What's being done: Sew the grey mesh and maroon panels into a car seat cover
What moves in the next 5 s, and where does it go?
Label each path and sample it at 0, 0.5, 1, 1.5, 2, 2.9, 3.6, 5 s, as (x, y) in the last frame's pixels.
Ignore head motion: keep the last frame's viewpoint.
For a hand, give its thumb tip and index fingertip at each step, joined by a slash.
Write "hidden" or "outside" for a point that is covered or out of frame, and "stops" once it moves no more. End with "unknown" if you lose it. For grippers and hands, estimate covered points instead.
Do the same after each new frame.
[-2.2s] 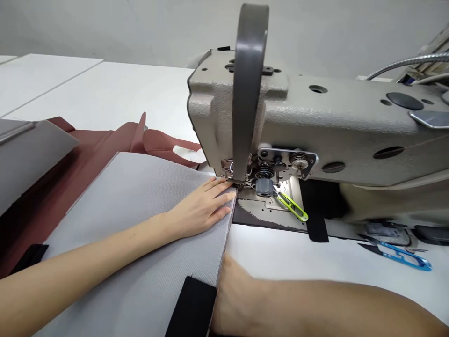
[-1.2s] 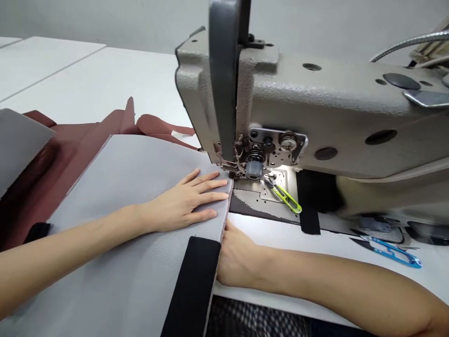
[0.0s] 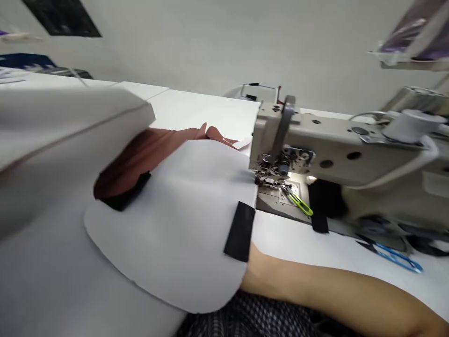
grey mesh and maroon car seat cover: (171, 195) (179, 183) (189, 182) (187, 176) (189, 176) (204, 176) (194, 179) (202, 178)

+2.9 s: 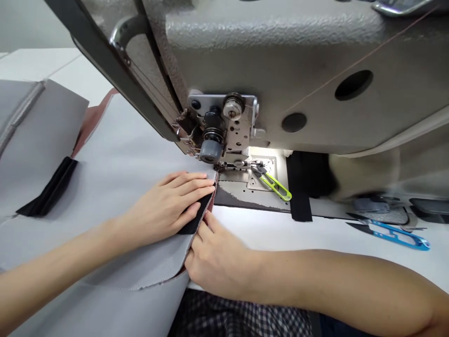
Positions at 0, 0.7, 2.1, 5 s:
grey mesh and maroon car seat cover: (95, 187) (86, 194) (91, 193) (27, 181)
left hand: (198, 203)/(217, 191) (203, 190)/(218, 180) (221, 208)/(212, 191) unknown
right hand: (189, 258)/(186, 246) (196, 239)/(192, 230) (201, 253)/(203, 254) (180, 276)/(180, 256)

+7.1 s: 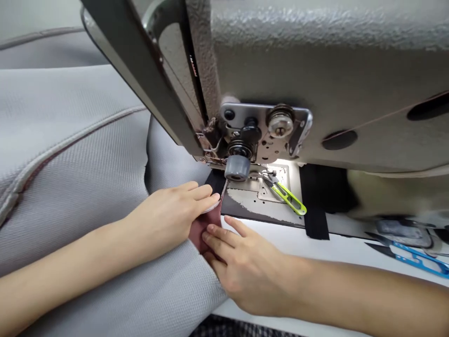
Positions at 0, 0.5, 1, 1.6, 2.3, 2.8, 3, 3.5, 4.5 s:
grey mesh and maroon car seat cover: (95, 173) (94, 176) (103, 175) (105, 181) (105, 179) (99, 182) (102, 178) (99, 173) (92, 170)
left hand: (193, 212)/(211, 212) (204, 213)/(213, 208) (210, 197)/(220, 194) (215, 194)/(225, 186) (215, 198)/(225, 195) (215, 195)/(223, 197) (214, 198)/(220, 199) (209, 202)/(212, 207) (214, 190)/(217, 194)
right hand: (216, 276)/(207, 253) (221, 263)/(205, 242) (223, 248)/(208, 236) (222, 247)/(213, 238) (221, 250)/(215, 240) (219, 252)/(219, 242) (220, 253)/(217, 240) (224, 240)/(213, 234) (228, 215)/(211, 207)

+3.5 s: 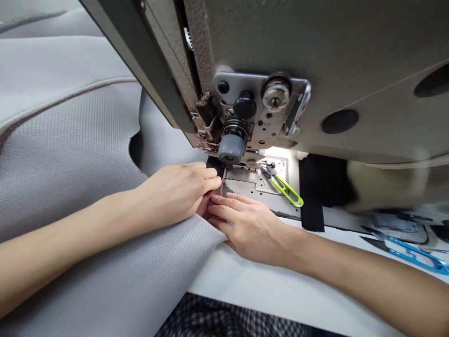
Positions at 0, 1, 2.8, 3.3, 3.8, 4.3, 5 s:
grey mesh and maroon car seat cover: (91, 154) (85, 152) outside (46, 170) (42, 160) (43, 168) (66, 164)
left hand: (205, 190)/(208, 196) (211, 179)/(213, 184) unknown
right hand: (218, 228)/(208, 222) (224, 204)/(207, 196) outside/(152, 278) (194, 283)/(198, 271) (200, 258)/(185, 262) (204, 224)/(193, 208) (211, 221)/(196, 205)

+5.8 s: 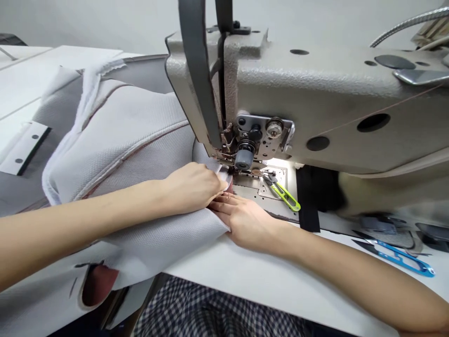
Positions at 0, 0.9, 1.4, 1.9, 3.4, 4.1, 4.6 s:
grey mesh and maroon car seat cover: (119, 168) (108, 156) (100, 171) (108, 152) (111, 168) (118, 170) (88, 149)
right hand: (218, 225)/(202, 211) (198, 239)/(184, 220) (185, 295)/(199, 288) (177, 282)/(159, 271) (190, 264)/(183, 239) (192, 238)/(190, 229) (152, 273)/(160, 266)

